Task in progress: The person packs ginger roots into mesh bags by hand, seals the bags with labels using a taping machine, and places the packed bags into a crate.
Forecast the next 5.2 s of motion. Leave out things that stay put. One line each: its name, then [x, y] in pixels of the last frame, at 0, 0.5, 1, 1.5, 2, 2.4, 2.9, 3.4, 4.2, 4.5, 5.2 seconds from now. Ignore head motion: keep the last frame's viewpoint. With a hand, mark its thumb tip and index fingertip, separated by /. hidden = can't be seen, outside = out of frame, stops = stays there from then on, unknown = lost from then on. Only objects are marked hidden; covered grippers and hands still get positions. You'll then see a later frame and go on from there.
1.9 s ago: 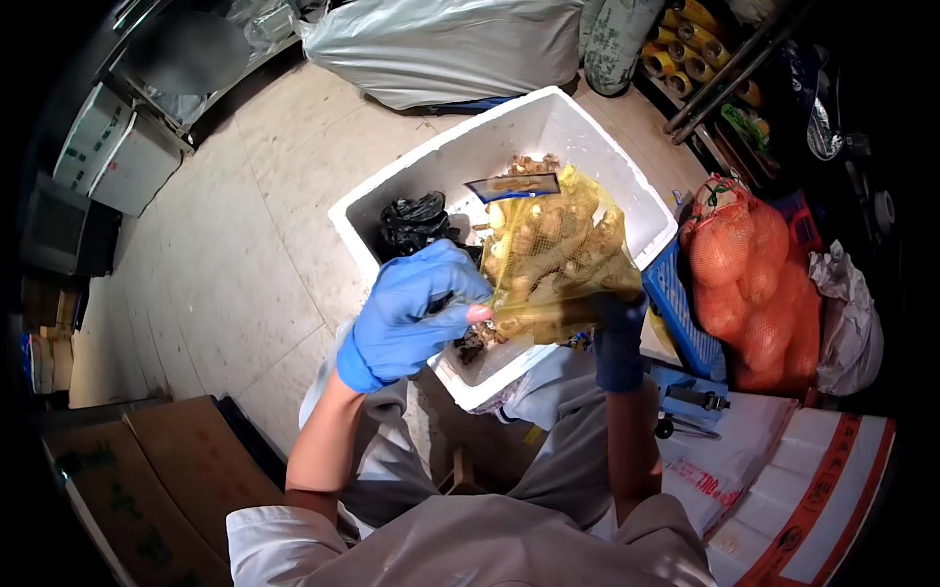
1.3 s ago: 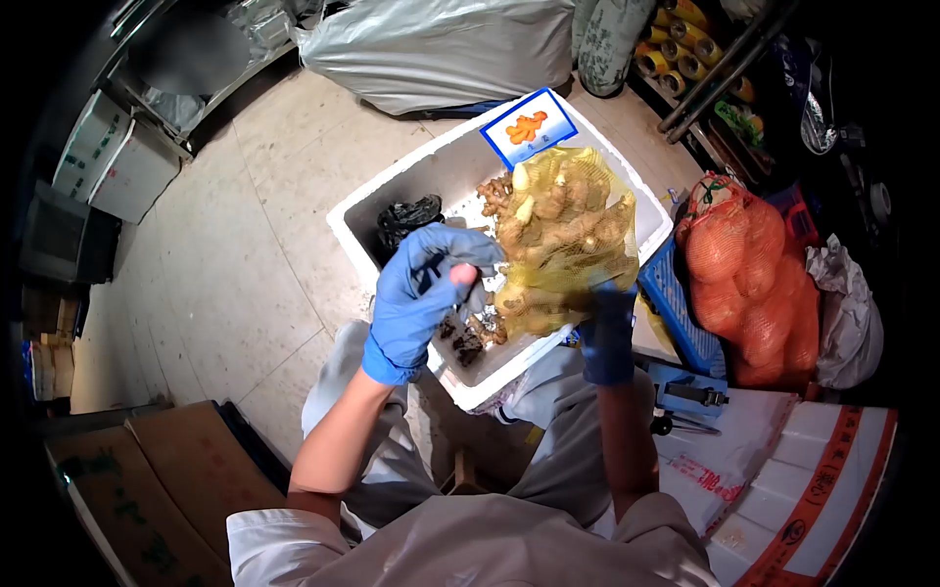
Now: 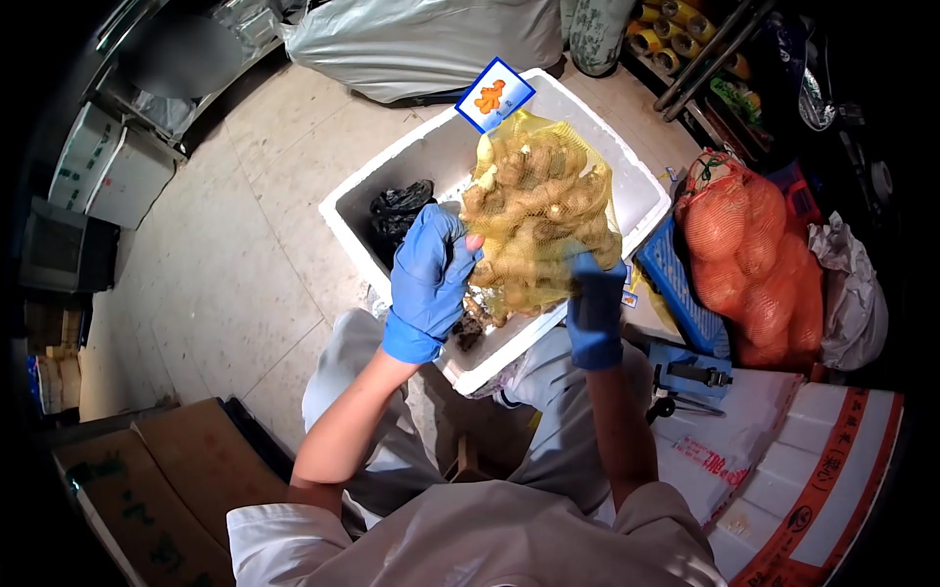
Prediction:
yellow mesh bag of ginger: [540, 213] [563, 204] [569, 202] [550, 214] [546, 206] [538, 226] [511, 220] [429, 255] [460, 257] [453, 263] [427, 253]
left hand: [481, 239]/[457, 248] [503, 274]/[487, 255] [514, 288]/[486, 286] [524, 361]/[516, 354] [501, 272]/[479, 286] [506, 344]/[485, 340] [509, 321]/[493, 265] [399, 231]/[439, 210] [424, 245]/[472, 208] [416, 272]/[457, 214] [394, 229]/[458, 210]
right hand: [571, 261]/[575, 235] [581, 260]/[581, 228] [600, 236]/[588, 219] [586, 240]/[572, 227] [577, 243]/[575, 224] [583, 248]/[579, 225] [525, 278]/[580, 219] [497, 273]/[517, 202] [486, 215]/[475, 193] [487, 294]/[471, 283] [442, 280]/[456, 235]

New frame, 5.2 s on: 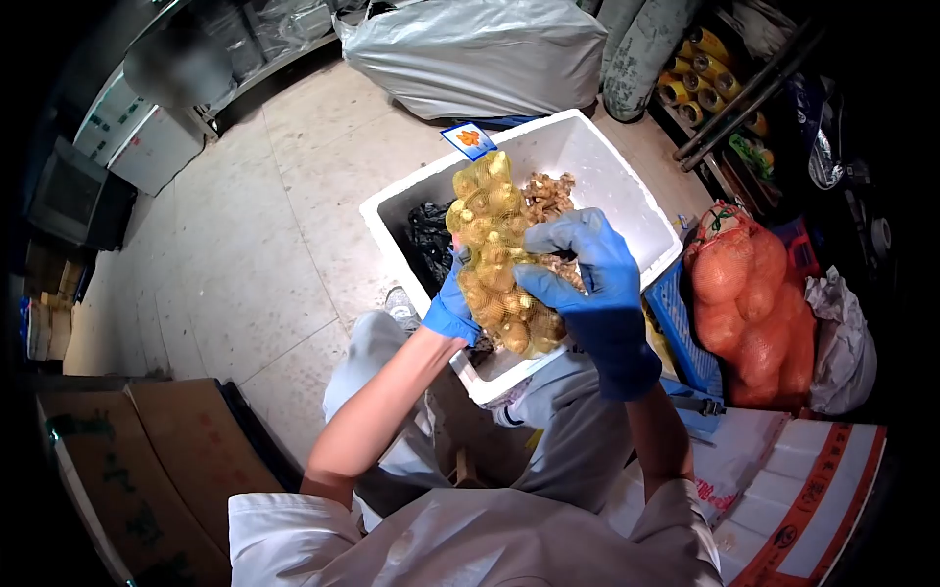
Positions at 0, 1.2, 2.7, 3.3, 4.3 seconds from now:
yellow mesh bag of ginger: [499, 257] [468, 224] [461, 239] [462, 234] [450, 238]
left hand: [468, 233]/[518, 226] [427, 211]/[479, 198] [431, 218]/[470, 215] [429, 212]/[466, 211] [448, 216]/[482, 207]
right hand: [522, 279]/[538, 244] [489, 308]/[509, 259] [509, 315]/[547, 283] [550, 356]/[559, 339] [538, 324]/[569, 254]

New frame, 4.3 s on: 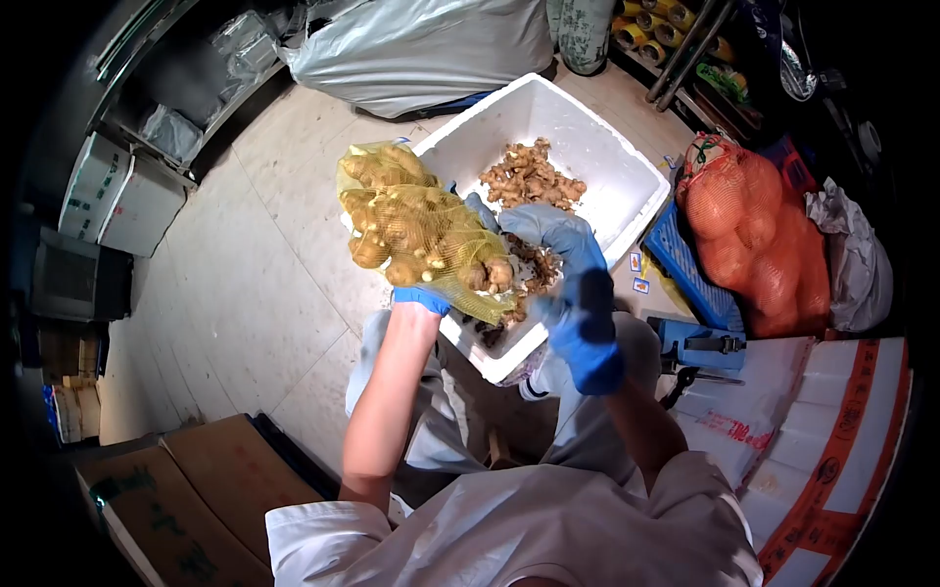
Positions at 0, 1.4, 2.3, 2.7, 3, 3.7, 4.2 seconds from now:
yellow mesh bag of ginger: [416, 227] [415, 231] [451, 174] [558, 179] [612, 179] [729, 253] [664, 325]
left hand: [409, 207]/[439, 190] [422, 210]/[450, 185] [479, 249]/[515, 263] [557, 118]/[557, 96] [628, 129]/[625, 122] [764, 188]/[751, 166] [892, 280]/[865, 229]
right hand: [504, 293]/[521, 215] [533, 331]/[554, 253] [459, 67]/[460, 89] [621, 85]/[629, 108] [674, 115]/[682, 140] [797, 162]/[758, 149] [688, 366]/[674, 337]

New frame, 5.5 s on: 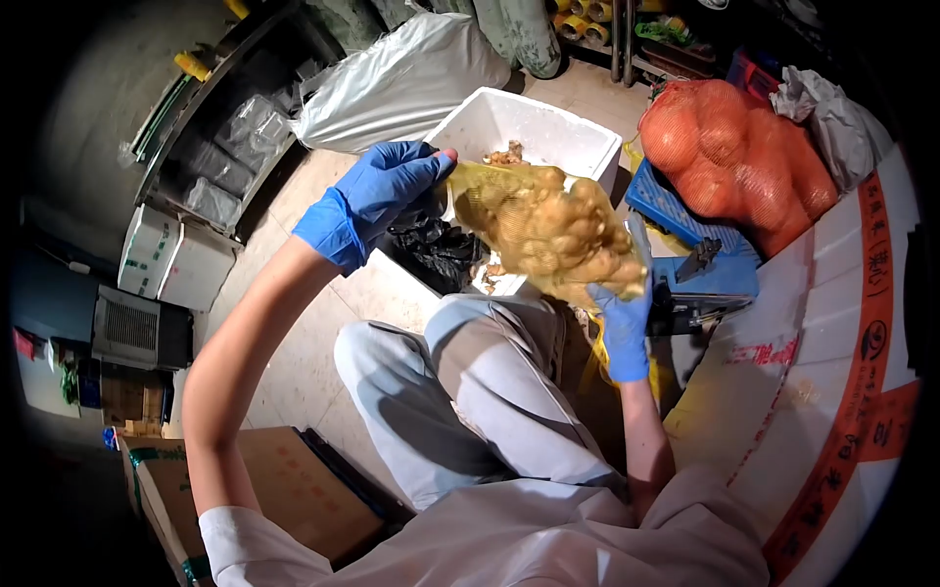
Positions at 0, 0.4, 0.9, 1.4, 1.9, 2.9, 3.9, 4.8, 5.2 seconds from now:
yellow mesh bag of ginger: [551, 232] [542, 281] [593, 309] [646, 323] [657, 310] [658, 297] [644, 287] [645, 289] [642, 327]
taping machine lever with black knob: [693, 316] [693, 316] [693, 316] [693, 316] [693, 316] [693, 316] [663, 321] [669, 315] [707, 299]
left hand: [457, 155]/[444, 191] [550, 240]/[523, 248] [596, 282]/[573, 290] [639, 312]/[643, 313] [664, 282]/[661, 279] [661, 273]/[664, 270] [664, 276]/[665, 273] [662, 276]/[666, 273] [659, 306]/[661, 306]
right hand: [597, 278]/[625, 235] [652, 239]/[639, 208] [601, 284]/[616, 252] [619, 328]/[654, 328] [631, 297]/[637, 300] [651, 312]/[670, 319] [607, 308]/[606, 308] [611, 304]/[610, 304] [684, 324]/[710, 313]

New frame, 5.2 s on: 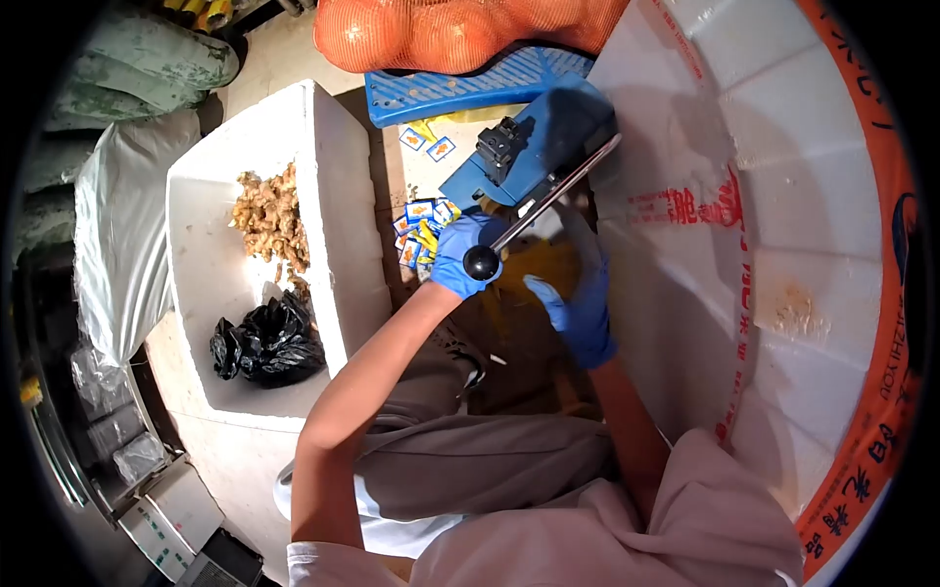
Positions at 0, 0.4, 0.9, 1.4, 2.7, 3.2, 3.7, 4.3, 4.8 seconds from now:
yellow mesh bag of ginger: [496, 288] [531, 362] [469, 537] [404, 462] hidden hidden hidden hidden hidden
left hand: [497, 242]/[499, 240] [510, 372]/[511, 363] outside outside/[169, 468] unknown
right hand: [544, 268]/[571, 224] [563, 287]/[535, 301] [459, 424]/[428, 409] [409, 496]/[388, 429] [677, 481]/[624, 486] [722, 502]/[672, 516] [780, 435]/[748, 457] [684, 359]/[662, 379] [497, 273]/[505, 270]

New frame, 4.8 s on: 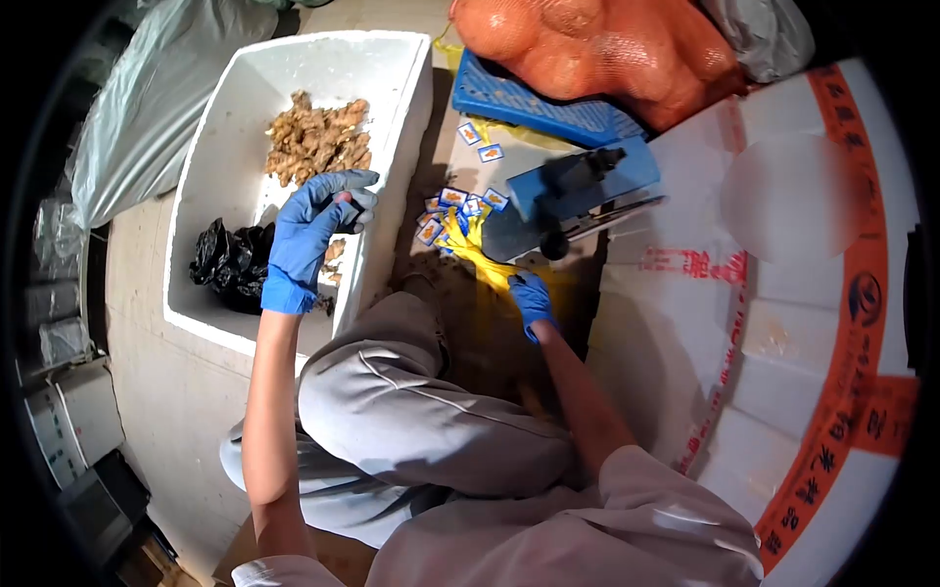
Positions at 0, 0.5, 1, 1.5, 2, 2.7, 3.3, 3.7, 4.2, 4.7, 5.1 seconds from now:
empty yellow mesh bag with label: hidden hidden [441, 266] [228, 319] [202, 327] [199, 302] [170, 228] [176, 270] [180, 301] [172, 281] [175, 290]
left hand: [351, 196]/[363, 182] [214, 246]/[222, 227] [205, 273]/[213, 261] [211, 262]/[261, 256] [144, 285]/[173, 278] [145, 260]/[152, 246] [154, 249]/[162, 242] [176, 282]/[182, 259] [171, 295]/[180, 280] [170, 295]/[169, 282] [168, 291]/[170, 280]
right hand: [510, 277]/[516, 276] [449, 241]/[450, 240] [453, 208]/[453, 207] [230, 377]/[238, 365] [253, 336]/[250, 312] [161, 269]/[169, 269] [159, 169]/[163, 182] [150, 243]/[159, 246] [175, 305]/[179, 300] [165, 292]/[177, 286] [165, 281]/[175, 283]

